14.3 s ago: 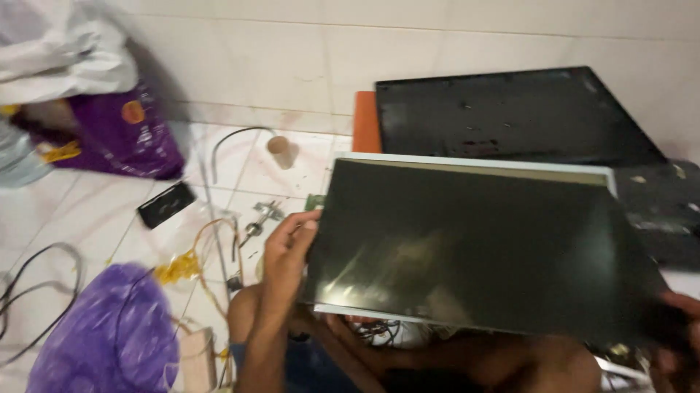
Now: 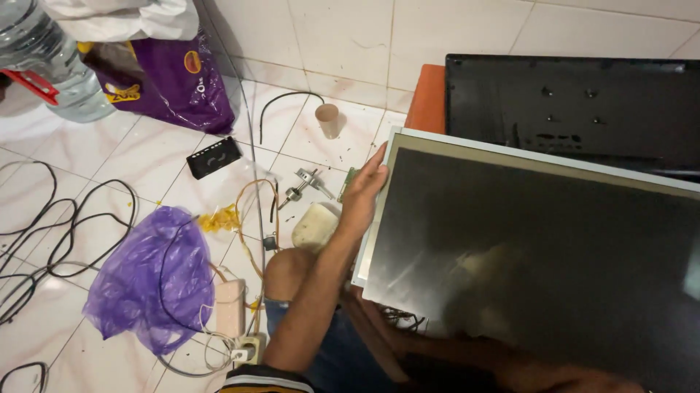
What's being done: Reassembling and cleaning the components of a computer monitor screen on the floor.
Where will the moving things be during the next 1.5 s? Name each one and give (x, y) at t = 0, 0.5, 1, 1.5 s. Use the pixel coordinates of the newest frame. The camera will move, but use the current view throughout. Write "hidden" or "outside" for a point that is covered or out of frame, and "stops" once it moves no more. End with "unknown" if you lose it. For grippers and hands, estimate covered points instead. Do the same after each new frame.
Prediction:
dark polarizer film sheet: (544, 265) (540, 250) (537, 246) (525, 253)

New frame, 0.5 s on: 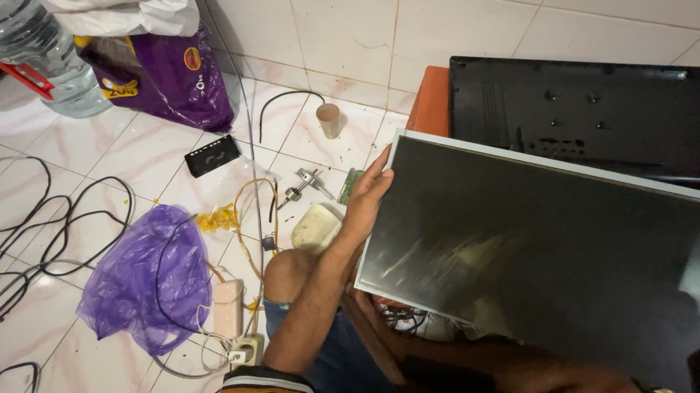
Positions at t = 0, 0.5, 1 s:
dark polarizer film sheet: (541, 257) (537, 252) (527, 259)

